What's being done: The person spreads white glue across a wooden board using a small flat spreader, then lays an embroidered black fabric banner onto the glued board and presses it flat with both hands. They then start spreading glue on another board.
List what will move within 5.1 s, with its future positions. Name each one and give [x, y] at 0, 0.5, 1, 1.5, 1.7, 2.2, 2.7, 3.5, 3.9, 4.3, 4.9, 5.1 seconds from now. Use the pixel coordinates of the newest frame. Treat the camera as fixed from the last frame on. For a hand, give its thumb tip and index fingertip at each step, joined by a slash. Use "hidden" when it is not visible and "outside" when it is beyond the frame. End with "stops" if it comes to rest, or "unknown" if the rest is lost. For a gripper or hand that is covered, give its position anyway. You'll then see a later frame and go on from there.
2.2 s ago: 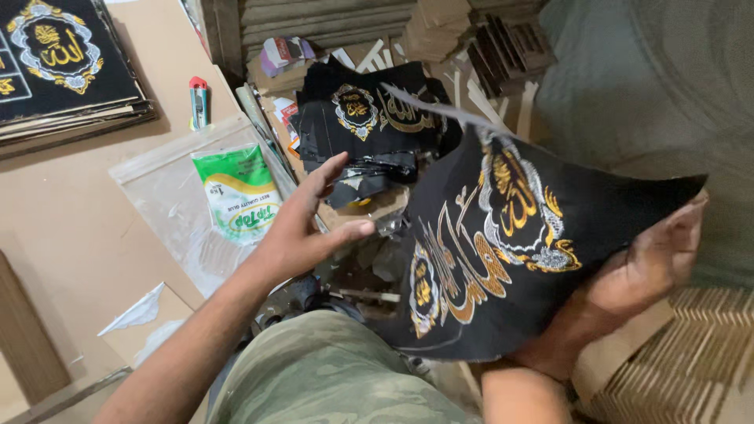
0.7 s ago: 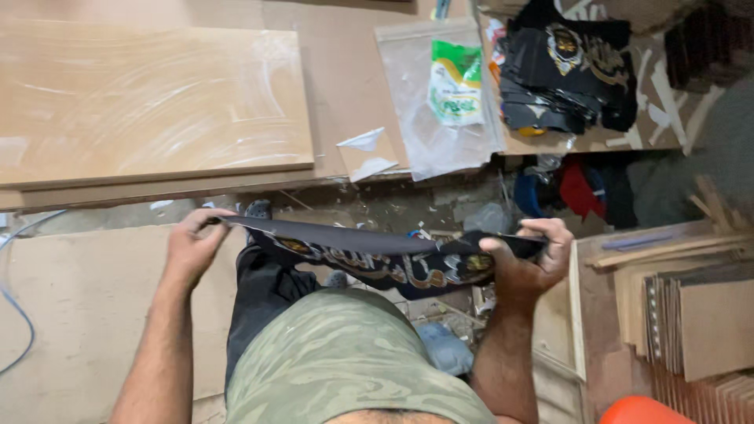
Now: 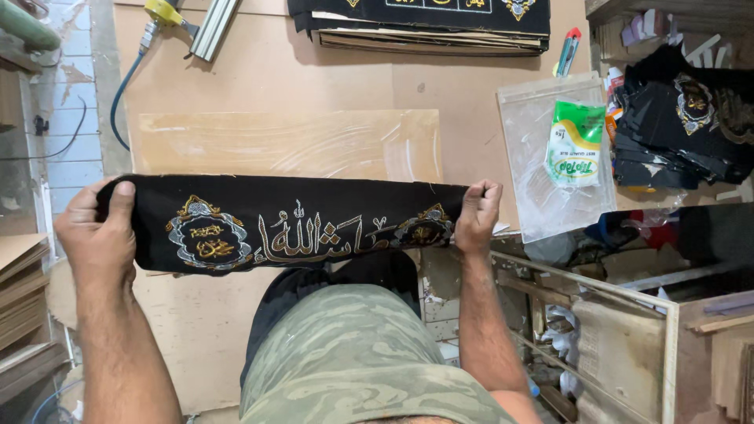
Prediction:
black embroidered fabric banner: [300, 226] [300, 209] [295, 195] [292, 192] [290, 190] [289, 188] [290, 184] [292, 185] [308, 181] [296, 190] [328, 185] [330, 184]
left hand: [129, 188]/[124, 181] [139, 162]/[130, 158] [146, 130]/[137, 119] [139, 124]/[132, 113] [138, 124]/[131, 113] [134, 118]/[131, 114] [125, 116]/[129, 114] [127, 151]/[139, 154] [136, 157]/[145, 158] [302, 108]/[293, 93] [451, 128]/[447, 118] [453, 128]/[449, 116]
right hand: [469, 185]/[471, 186] [459, 155]/[462, 153] [437, 118]/[442, 115] [441, 111]/[444, 112] [438, 110]/[441, 109] [438, 106]/[441, 108] [443, 99]/[443, 104] [445, 167]/[445, 166] [441, 178]/[444, 178] [447, 221]/[456, 223] [438, 237]/[450, 236] [444, 236]/[450, 239]

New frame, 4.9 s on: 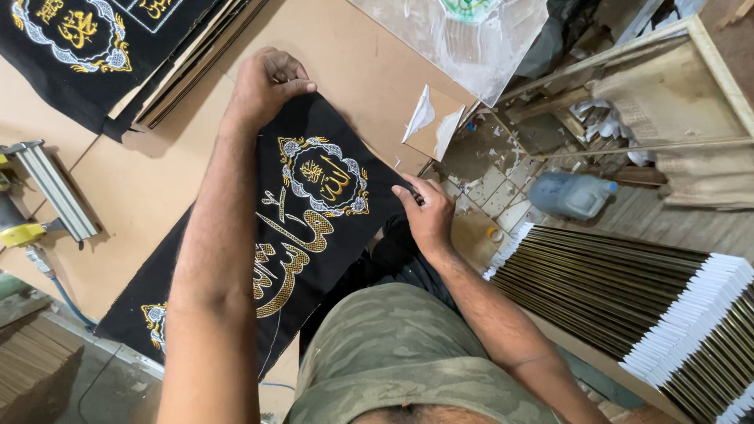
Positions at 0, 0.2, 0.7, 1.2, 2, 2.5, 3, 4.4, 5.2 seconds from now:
black embroidered fabric banner: [269, 241] [269, 241] [267, 241] [270, 239] [246, 262] [247, 262] [248, 260] [245, 267] [238, 271]
left hand: [316, 86]/[304, 79] [317, 83]/[303, 76] [317, 94]/[313, 80] [322, 92]/[309, 78] [264, 140]/[224, 130] [94, 383]/[133, 355] [110, 361]/[136, 356] [121, 350]/[145, 357] [73, 328]/[85, 329]
right hand: [397, 189]/[407, 177] [401, 185]/[408, 181] [406, 183]/[412, 181] [407, 180]/[411, 179] [402, 162]/[407, 139] [311, 173]/[312, 106] [311, 175]/[313, 109] [290, 177]/[312, 105] [211, 381]/[170, 325]

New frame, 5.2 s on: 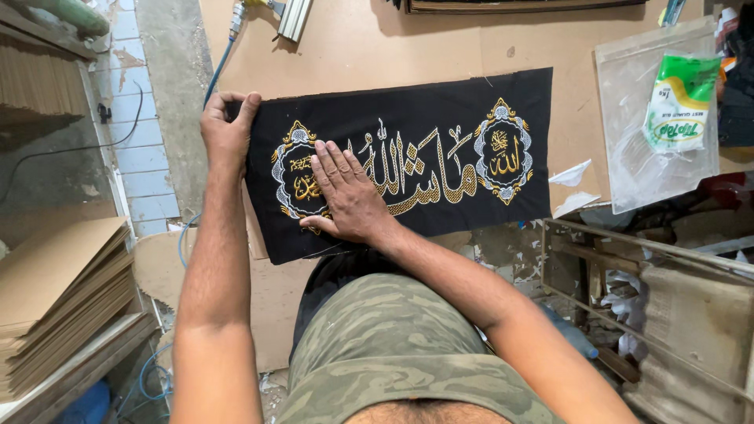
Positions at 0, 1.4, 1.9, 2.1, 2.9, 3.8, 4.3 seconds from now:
black embroidered fabric banner: [398, 163] [376, 162] [366, 176] [358, 182] [358, 180] [365, 182] [375, 163]
left hand: [251, 89]/[249, 99] [237, 141]/[247, 175] [248, 246]/[263, 247] [247, 251]/[251, 249] [248, 252]/[256, 246] [246, 258]/[256, 252] [242, 260]/[255, 255]
right hand: [301, 223]/[316, 154] [304, 183]/[290, 122] [306, 152]/[290, 107] [305, 154]/[288, 109] [316, 223]/[281, 167] [276, 190]/[251, 119] [431, 143]/[468, 85]

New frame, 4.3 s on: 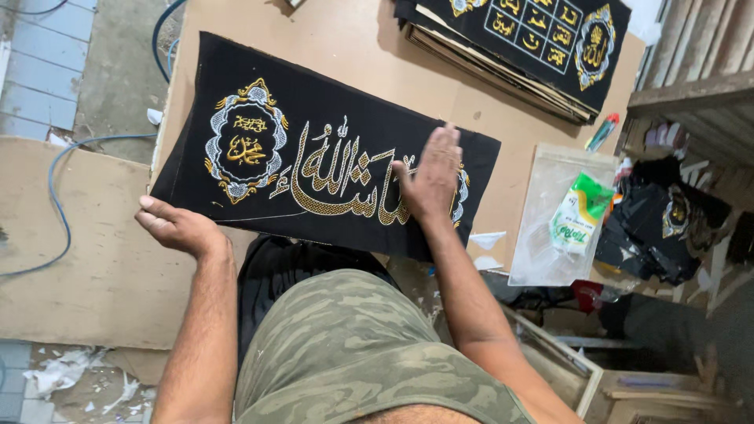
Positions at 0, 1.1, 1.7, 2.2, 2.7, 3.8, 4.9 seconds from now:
black embroidered fabric banner: [330, 159] [347, 186] [346, 186] [352, 182] [361, 183] [373, 187] [372, 184]
left hand: [141, 199]/[159, 201] [324, 222]/[311, 159] [360, 261]/[390, 250] [390, 274]/[405, 237] [414, 265]/[427, 210] [467, 266]/[471, 202] [459, 297]/[477, 259]
right hand: [388, 163]/[438, 127] [428, 223]/[480, 216] [426, 217]/[480, 209] [493, 241]/[481, 248] [483, 239]/[477, 250] [512, 187]/[499, 190] [510, 175]/[491, 174]

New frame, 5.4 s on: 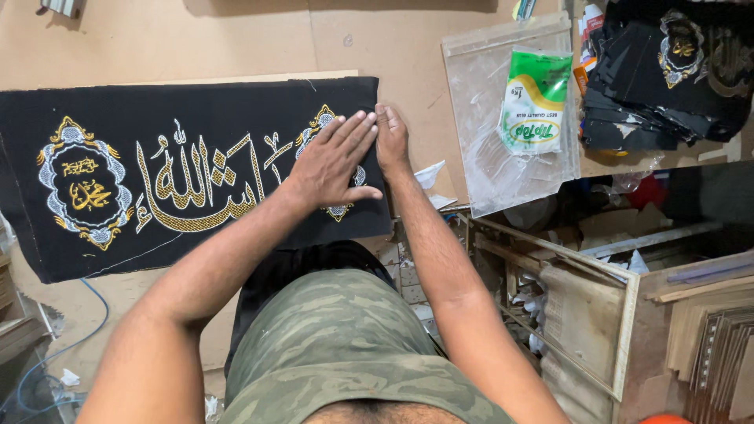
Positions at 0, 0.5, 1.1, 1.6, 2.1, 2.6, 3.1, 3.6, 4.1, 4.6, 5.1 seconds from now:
black embroidered fabric banner: [200, 174] [198, 175] [198, 174] [197, 166] [183, 176] [177, 175] [185, 157] [201, 150] [185, 164] [177, 168] [188, 179]
left hand: [380, 200]/[372, 124] [389, 179]/[369, 99] [369, 269]/[383, 219] [362, 275]/[376, 229] [349, 237]/[373, 209] [362, 256]/[357, 211] [350, 220]/[334, 177] [150, 190]/[70, 166] [127, 229]/[56, 203] [198, 243]/[131, 177] [219, 263]/[214, 222]
right hand: [377, 87]/[364, 98] [376, 89]/[365, 96] [379, 100]/[385, 104] [287, 154]/[323, 86] [294, 131]/[328, 62] [307, 142]/[347, 81] [341, 249]/[384, 199] [307, 209]/[346, 157] [273, 195]/[301, 143] [278, 219]/[307, 155] [240, 259]/[229, 207]

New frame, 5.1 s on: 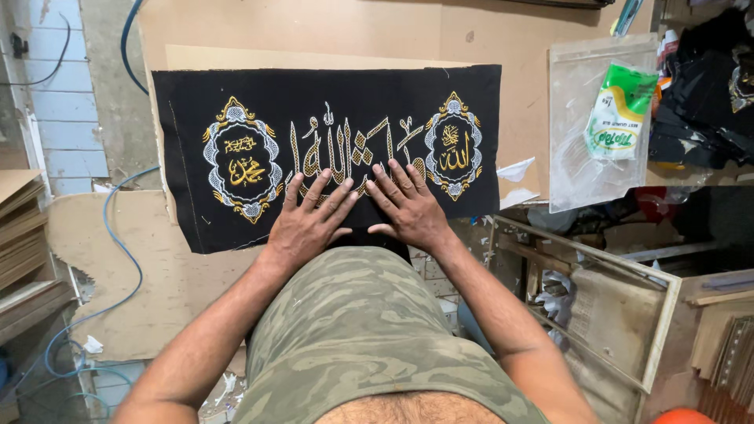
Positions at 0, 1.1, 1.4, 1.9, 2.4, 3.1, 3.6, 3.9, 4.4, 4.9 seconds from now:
black embroidered fabric banner: [333, 151] [342, 156] [335, 154] [343, 150] [347, 152] [359, 216] [378, 214] [432, 192] outside outside
small flat glue spreader: [517, 184] [517, 184] [517, 184] [517, 184] [517, 184] [517, 184] [517, 184] [517, 184] [521, 200] [566, 264]
left hand: [350, 232]/[354, 194] [348, 230]/[360, 218] [349, 231]/[361, 218] [338, 211]/[316, 165] [341, 211]/[320, 169] [360, 262]/[331, 242] [331, 258]/[331, 243] [365, 239]/[355, 223] [489, 8]/[473, 6] outside
right hand: [367, 230]/[368, 180] [379, 207]/[410, 159] [457, 159]/[511, 135] [399, 130]/[446, 75] [460, 99]/[521, 65] outside outside [550, 217]/[544, 222] [515, 206]/[512, 204] [566, 277]/[559, 271]

